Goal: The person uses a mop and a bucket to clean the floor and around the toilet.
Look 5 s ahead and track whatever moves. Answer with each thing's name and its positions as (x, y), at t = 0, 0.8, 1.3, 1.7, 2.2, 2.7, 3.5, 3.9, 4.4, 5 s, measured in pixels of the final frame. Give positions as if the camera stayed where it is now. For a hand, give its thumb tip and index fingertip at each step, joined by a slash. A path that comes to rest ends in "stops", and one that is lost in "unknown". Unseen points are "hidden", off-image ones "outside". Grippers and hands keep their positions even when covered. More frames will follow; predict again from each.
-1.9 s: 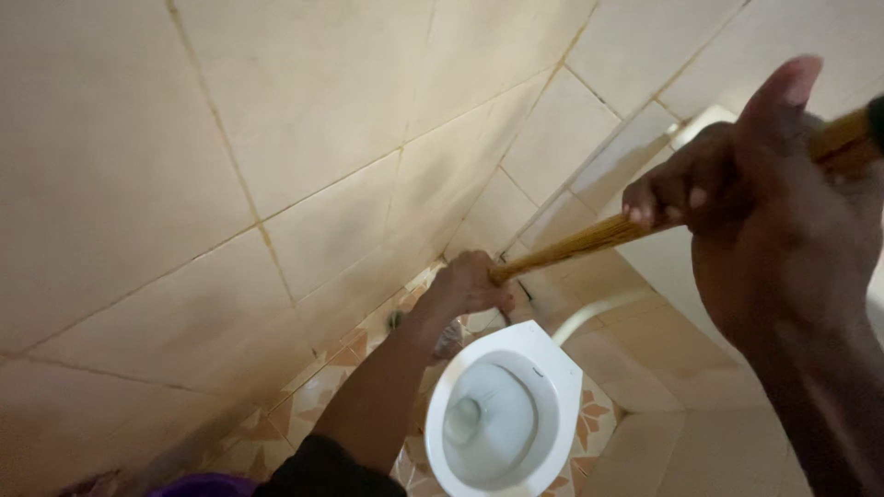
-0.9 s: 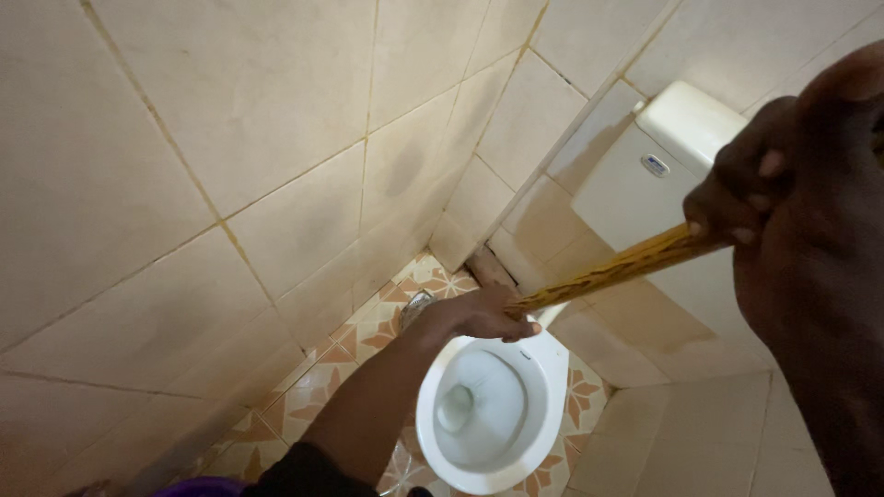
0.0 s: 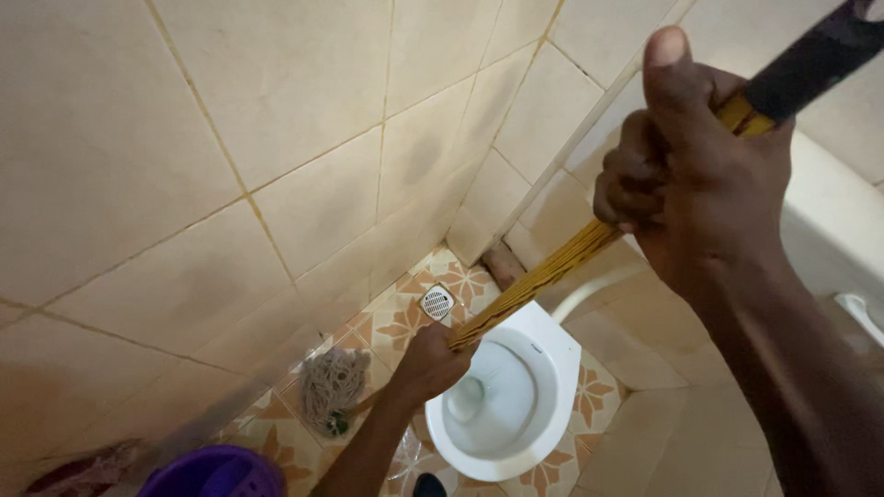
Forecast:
string mop with wood-grain handle: (467, 333) (469, 276) (513, 243) (487, 284) (450, 315) (353, 357) outside hidden hidden hidden
left hand: (478, 339)/(459, 357) (476, 274)/(472, 286) (525, 246)/(517, 233) (516, 291)/(508, 255) (468, 334)/(462, 340) (371, 354)/(364, 372) (244, 411)/(262, 450) outside unknown
right hand: (662, 47)/(695, 152) (418, 155)/(499, 222) (499, 119)/(594, 206) (446, 95)/(523, 178) outside/(589, 87) (368, 331)/(357, 237) unknown

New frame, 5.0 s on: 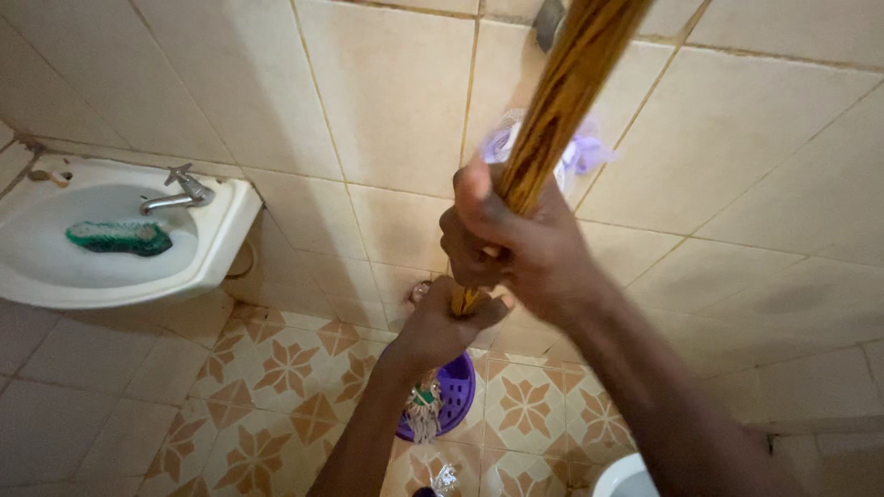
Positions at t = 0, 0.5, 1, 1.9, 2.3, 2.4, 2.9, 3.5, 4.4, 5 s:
string mop with wood-grain handle: (463, 300) (442, 304) (448, 307) (450, 314) (450, 300) (457, 294) (489, 285) (476, 288) (501, 291) (598, 303)
left hand: (510, 306)/(478, 328) (483, 302)/(468, 287) (492, 317)/(475, 310) (468, 313)/(454, 321) (459, 313)/(445, 320) (466, 314)/(453, 312) (492, 330)/(480, 336) (479, 289)/(469, 293) (509, 323)/(499, 335) (590, 313)/(574, 321)
right hand: (463, 183)/(481, 233) (398, 226)/(438, 250) (419, 169)/(438, 228) (437, 164)/(447, 232) (464, 111)/(496, 184) (455, 111)/(497, 187) (536, 111)/(534, 180) (476, 165)/(510, 212) (539, 172)/(548, 213) (755, 217)/(692, 193)

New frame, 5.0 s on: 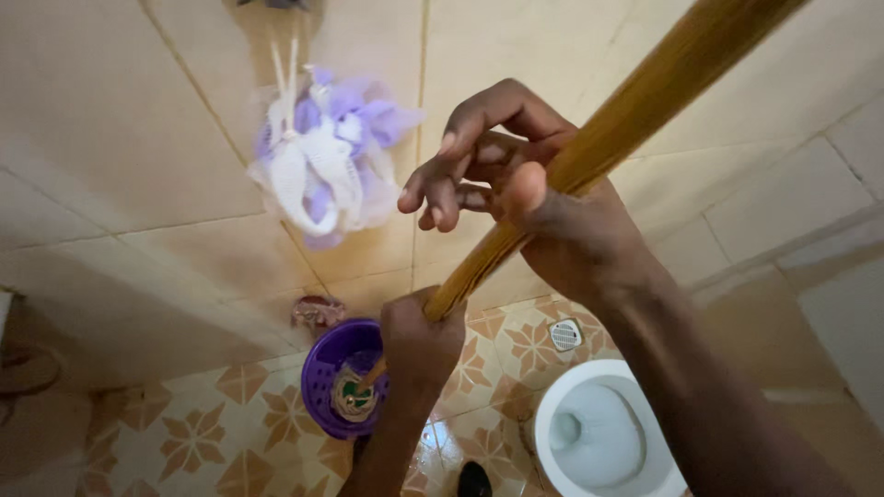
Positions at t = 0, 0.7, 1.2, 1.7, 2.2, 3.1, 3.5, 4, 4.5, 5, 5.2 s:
string mop with wood-grain handle: (445, 301) (780, 202) (681, 276) (593, 328) (667, 284) (616, 305) (581, 343) (568, 398) (454, 436) (291, 433) (228, 454)
left hand: (462, 291)/(450, 304) (775, 186)/(728, 232) (663, 287)/(638, 295) (575, 349)/(562, 348) (650, 294)/(641, 294) (589, 325)/(576, 324) (556, 364)/(548, 365) (561, 411)/(554, 413) (465, 433)/(454, 437) (304, 432)/(293, 433) (242, 433)/(231, 441)
right hand: (532, 191)/(470, 163) outside (858, 150)/(858, 172) (724, 241)/(712, 268) (812, 214)/(782, 274) (751, 213)/(729, 264) (686, 253)/(693, 309) (580, 323)/(591, 371) (444, 380)/(466, 423) (310, 436)/(322, 439) (267, 491)/(269, 465)

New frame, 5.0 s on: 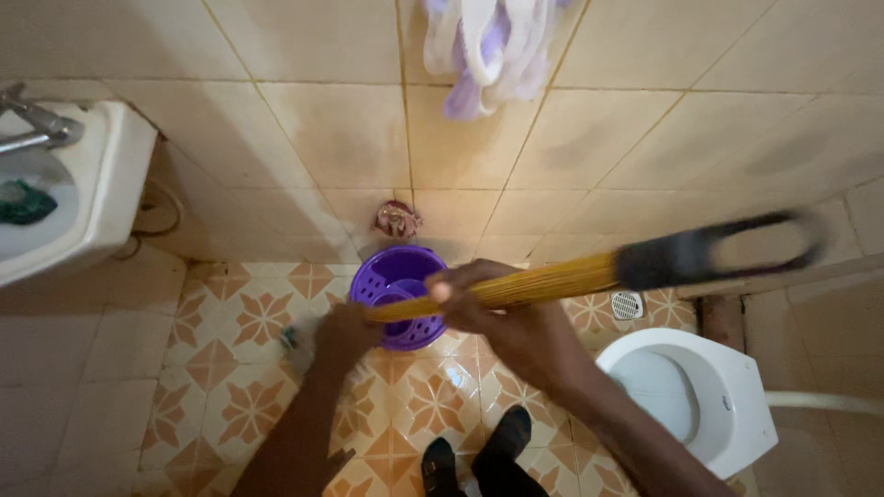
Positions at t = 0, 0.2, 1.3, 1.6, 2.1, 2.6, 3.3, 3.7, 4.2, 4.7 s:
string mop with wood-grain handle: (387, 312) (331, 315) (686, 384) (689, 397) outside outside (705, 465) outside outside outside
left hand: (381, 325)/(370, 324) (326, 312)/(315, 317) (650, 384)/(632, 391) (643, 402)/(625, 398) outside outside (609, 439)/(604, 423) outside outside outside
right hand: (445, 294)/(447, 304) (404, 330)/(403, 310) (796, 278)/(800, 356) (841, 282)/(836, 365) outside outside outside outside outside outside

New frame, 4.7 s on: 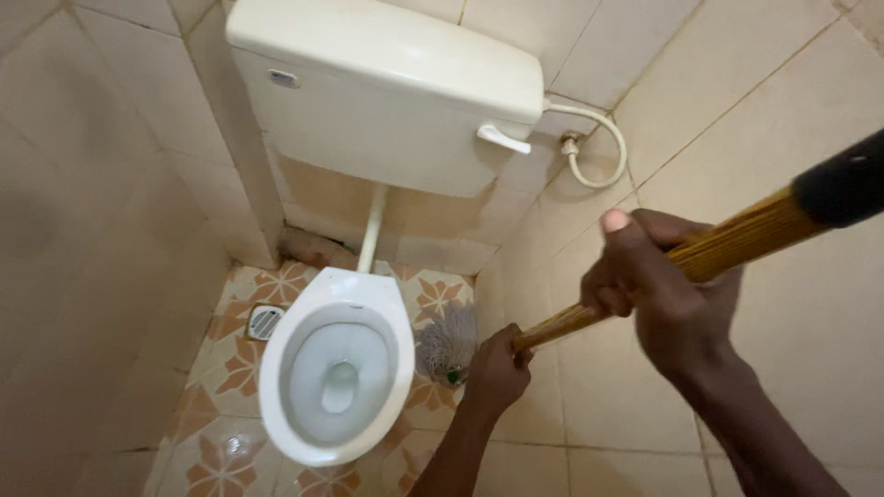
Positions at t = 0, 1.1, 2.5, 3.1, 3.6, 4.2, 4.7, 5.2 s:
string mop with wood-grain handle: (528, 340) (476, 423) (240, 292) (160, 430) outside outside hidden hidden
left hand: (528, 354)/(521, 351) (484, 436)/(480, 425) (315, 292)/(300, 282) (259, 409)/(249, 421) outside outside unknown
right hand: (610, 220)/(615, 286) (553, 303)/(583, 380) (109, 181)/(162, 227) outside outside unknown

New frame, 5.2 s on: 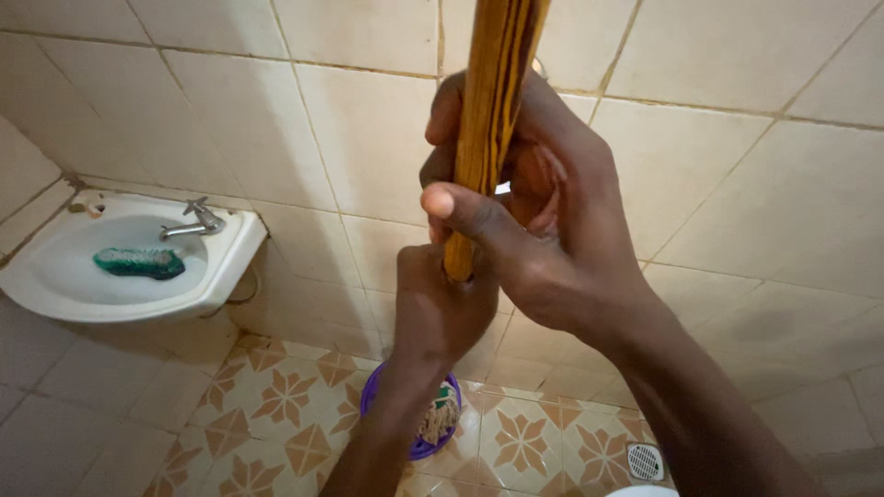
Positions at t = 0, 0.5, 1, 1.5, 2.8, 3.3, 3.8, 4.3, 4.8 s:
string mop with wood-grain handle: (459, 262) (390, 272) (369, 304) (366, 302) (429, 298) (423, 282) (400, 263) (390, 290) (382, 293)
left hand: (495, 245)/(485, 264) (432, 266)/(422, 241) (412, 314)/(410, 322) (406, 302)/(409, 316) (440, 298)/(434, 317) (443, 309)/(444, 313) (421, 310)/(421, 297) (410, 305)/(416, 303) (414, 302)/(404, 313)
right hand: (426, 199)/(439, 129) (346, 214)/(365, 169) (341, 280)/(335, 244) (338, 287)/(326, 253) (422, 178)/(432, 232) (422, 175)/(416, 215) (349, 220)/(374, 244) (345, 207)/(361, 244) (334, 193)/(355, 232)

